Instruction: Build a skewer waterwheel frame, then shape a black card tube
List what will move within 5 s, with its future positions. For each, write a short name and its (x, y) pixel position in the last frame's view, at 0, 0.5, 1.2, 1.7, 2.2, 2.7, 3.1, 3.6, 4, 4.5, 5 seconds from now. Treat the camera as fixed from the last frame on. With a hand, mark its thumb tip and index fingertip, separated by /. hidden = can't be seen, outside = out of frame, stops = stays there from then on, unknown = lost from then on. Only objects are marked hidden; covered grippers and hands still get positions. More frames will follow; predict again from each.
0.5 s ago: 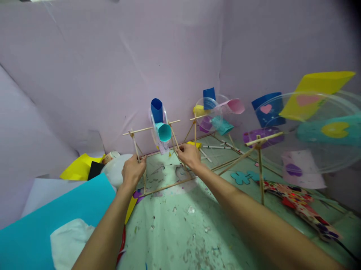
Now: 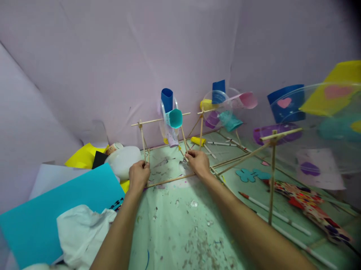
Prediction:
waterwheel with blue and teal scoops on a skewer axle: (170, 118) (168, 119) (167, 119) (168, 120) (168, 120) (167, 120) (167, 120) (167, 120) (162, 121) (160, 120) (155, 120)

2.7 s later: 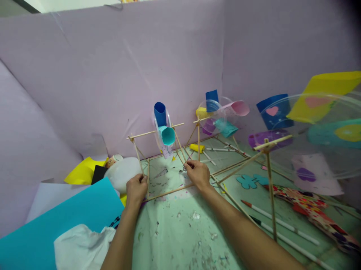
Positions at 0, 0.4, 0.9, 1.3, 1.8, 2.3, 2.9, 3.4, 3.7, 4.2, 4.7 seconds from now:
waterwheel with blue and teal scoops on a skewer axle: (164, 130) (164, 130) (164, 130) (160, 132) (158, 131) (153, 131) (154, 133) (155, 132) (153, 133) (150, 134) (150, 135)
left hand: (145, 177)/(147, 182) (148, 176)/(148, 181) (139, 169)/(138, 173) (156, 146)/(153, 149) (161, 145)/(157, 149) (157, 144)/(152, 149) (157, 146)/(152, 151) (158, 145)/(154, 150) (155, 146)/(150, 151) (152, 150)/(148, 154) (136, 164)/(133, 160)
right hand: (186, 164)/(185, 164) (186, 164)/(185, 163) (187, 164)/(185, 164) (187, 164)/(184, 164) (187, 164)/(184, 164) (187, 164)/(185, 164) (186, 162)/(186, 158) (174, 128)/(169, 122) (172, 127)/(168, 127) stops

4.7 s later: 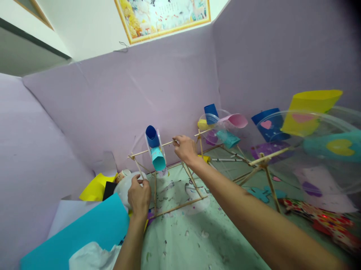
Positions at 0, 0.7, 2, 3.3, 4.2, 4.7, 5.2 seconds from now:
waterwheel with blue and teal scoops on a skewer axle: (155, 150) (161, 147) (158, 150) (161, 149) (157, 159) (173, 176) (173, 176)
left hand: (143, 179)/(140, 175) (149, 188)/(148, 184) (150, 194)/(152, 196) (151, 195)/(153, 197) (151, 197)/(153, 198) (150, 196)/(152, 195) (152, 198)/(151, 189)
right hand: (175, 143)/(172, 140) (191, 177)/(190, 169) (193, 179)/(192, 180) (193, 180)/(192, 180) (193, 180)/(192, 180) (194, 179)/(193, 179) (194, 179)/(194, 170)

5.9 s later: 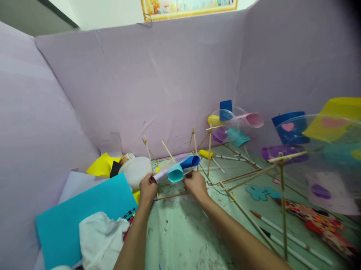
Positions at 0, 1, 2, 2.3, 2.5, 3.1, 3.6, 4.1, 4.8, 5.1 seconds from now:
waterwheel with blue and teal scoops on a skewer axle: (175, 167) (176, 131) (170, 131) (170, 132) (171, 132) (173, 133) (174, 132) stops
left hand: (154, 182)/(159, 177) (156, 177)/(160, 179) (156, 177)/(158, 177) (147, 160)/(143, 152) (151, 142)/(141, 132) (154, 137)/(153, 137) (154, 136)/(153, 137) (152, 137)/(151, 138) (150, 141)/(141, 132) (147, 151)/(142, 145)
right hand: (185, 178)/(184, 178) (187, 132)/(186, 135) (185, 129)/(182, 131) (186, 130)/(182, 132) (186, 129)/(181, 130) (185, 131)/(182, 127) (184, 131)/(184, 128) (186, 132)/(185, 130) (192, 134)/(192, 122) (192, 137)/(190, 127)

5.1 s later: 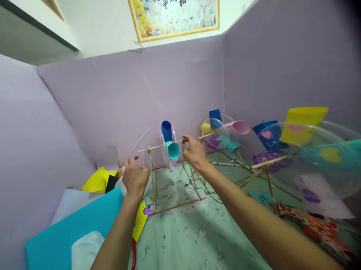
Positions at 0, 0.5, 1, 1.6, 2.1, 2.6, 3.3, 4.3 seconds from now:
waterwheel with blue and teal scoops on a skewer axle: (170, 145) (170, 145) (164, 148) (169, 146) (164, 148) (167, 147) (161, 149) (165, 147)
left hand: (143, 164)/(138, 158) (151, 173)/(148, 171) (153, 185)/(154, 186) (155, 190)/(156, 196) stops
right hand: (185, 147)/(182, 137) (184, 153)/(184, 146) (188, 175)/(188, 175) (192, 179)/(192, 183) stops

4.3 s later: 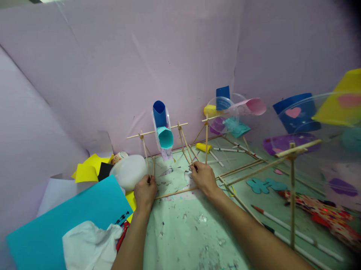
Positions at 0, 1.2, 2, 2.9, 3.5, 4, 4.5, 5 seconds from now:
waterwheel with blue and teal scoops on a skewer axle: (162, 130) (159, 132) (157, 127) (173, 188) (163, 212) (189, 199) (176, 193) (166, 195)
wooden skewer waterwheel frame: (171, 166) (169, 167) (168, 165) outside outside outside outside outside
left hand: (153, 178)/(154, 183) (152, 177)/(153, 181) (149, 176)/(151, 181) outside outside outside outside outside
right hand: (192, 167)/(192, 171) (191, 166)/(191, 170) (192, 164)/(192, 168) outside outside outside outside (329, 231)/outside

